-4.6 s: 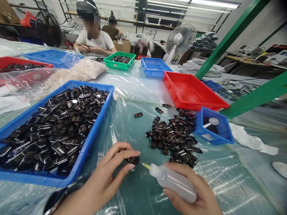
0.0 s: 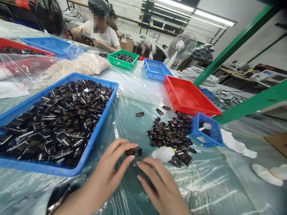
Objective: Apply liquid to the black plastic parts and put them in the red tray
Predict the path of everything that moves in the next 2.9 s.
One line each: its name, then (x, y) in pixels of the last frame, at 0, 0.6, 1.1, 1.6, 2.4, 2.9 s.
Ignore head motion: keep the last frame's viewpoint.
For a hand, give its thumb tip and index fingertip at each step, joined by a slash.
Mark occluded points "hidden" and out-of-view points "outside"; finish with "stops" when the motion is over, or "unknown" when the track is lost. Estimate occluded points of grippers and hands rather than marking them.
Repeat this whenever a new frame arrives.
translucent squeeze bottle with yellow nozzle: (163, 154) (163, 154) (163, 154) (163, 154) (167, 161) (168, 168)
glossy black plastic part: (134, 152) (138, 161) (143, 172) hidden hidden hidden
glossy black plastic part: (140, 114) (140, 114) (140, 114) (140, 114) (143, 122) (128, 158)
left hand: (130, 153)/(138, 147) (132, 163)/(143, 156) (135, 170)/(149, 166) unknown
right hand: (145, 173)/(137, 166) (155, 166)/(152, 168) (150, 171)/(146, 162) (174, 156)/(189, 142) (159, 163)/(157, 151) (158, 167)/(157, 152)

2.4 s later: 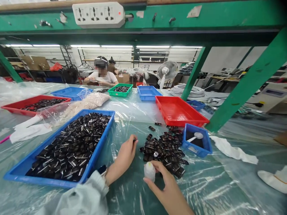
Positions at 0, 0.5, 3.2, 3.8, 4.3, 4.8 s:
translucent squeeze bottle with yellow nozzle: (150, 171) (149, 176) (150, 179) (159, 187) (157, 185) (152, 179)
glossy black plastic part: (135, 140) (120, 172) (125, 176) (125, 178) (126, 180) (125, 177)
left hand: (139, 145)/(138, 141) (127, 167)/(125, 177) (125, 180)/(133, 171) (125, 184)/(133, 174) stops
right hand: (147, 176)/(146, 165) (145, 179)/(144, 165) (150, 189)/(147, 174) (154, 199)/(153, 179) (154, 197)/(151, 178) (148, 189)/(149, 175)

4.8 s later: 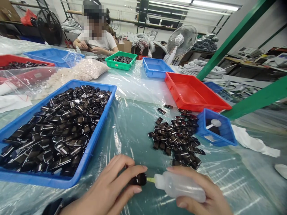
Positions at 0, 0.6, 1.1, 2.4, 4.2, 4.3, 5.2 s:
translucent squeeze bottle with yellow nozzle: (179, 185) (183, 188) (181, 188) (175, 162) (173, 164) (173, 164) (169, 164)
glossy black plastic part: (139, 179) (141, 186) (140, 186) (117, 146) hidden hidden hidden
left hand: (138, 185)/(147, 171) (139, 190)/(149, 176) (140, 193)/(148, 177) (118, 148)/(124, 138) unknown
right hand: (173, 196)/(168, 172) (173, 203)/(169, 175) (173, 207)/(169, 176) (171, 163)/(170, 153) (174, 189)/(184, 183) (180, 169)/(195, 151) (168, 168)/(168, 155)

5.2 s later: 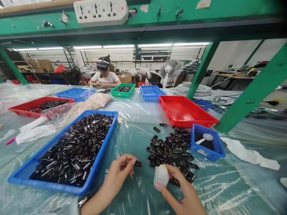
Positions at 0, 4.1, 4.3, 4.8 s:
translucent squeeze bottle with yellow nozzle: (161, 177) hidden (164, 186) (165, 187)
glossy black plastic part: (137, 164) (132, 185) (134, 182) (134, 185)
left hand: (136, 158)/(137, 162) (138, 194)/(140, 185) (130, 184)/(139, 175) (130, 187)/(137, 178)

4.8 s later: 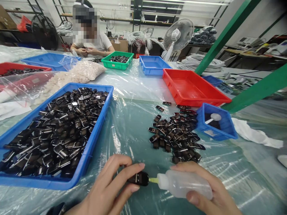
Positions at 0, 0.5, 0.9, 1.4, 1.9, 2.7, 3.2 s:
translucent squeeze bottle with yellow nozzle: (184, 184) (183, 184) (179, 166) (165, 159) stops
glossy black plastic part: (139, 178) (139, 179) (127, 159) (126, 153) (132, 163) (146, 198) hidden
left hand: (134, 183)/(142, 168) (132, 182)/(142, 168) (124, 164)/(132, 152) (125, 157)/(129, 147) (129, 168)/(138, 156) (138, 203)/(153, 186) (136, 149)/(144, 137)
right hand: (179, 188)/(173, 170) (181, 186)/(172, 170) (177, 169)/(169, 151) (161, 196)/(157, 189) (156, 201)/(158, 211) (154, 199)/(155, 192) (162, 161)/(163, 150)

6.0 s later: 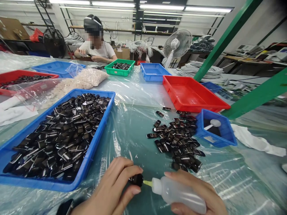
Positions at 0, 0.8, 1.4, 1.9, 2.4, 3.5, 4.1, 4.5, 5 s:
translucent squeeze bottle with yellow nozzle: hidden hidden (180, 192) (180, 191) (182, 186) (162, 155) stops
glossy black plastic part: (136, 179) (134, 179) (138, 174) (138, 176) (133, 167) hidden hidden (132, 179) (137, 187)
left hand: (137, 188)/(143, 172) (139, 187)/(142, 168) (131, 177)/(142, 162) (133, 180)/(142, 166) (129, 168)/(139, 160) (133, 179)/(137, 168) (135, 179)/(139, 169) (132, 187)/(137, 170) (136, 188)/(142, 176)

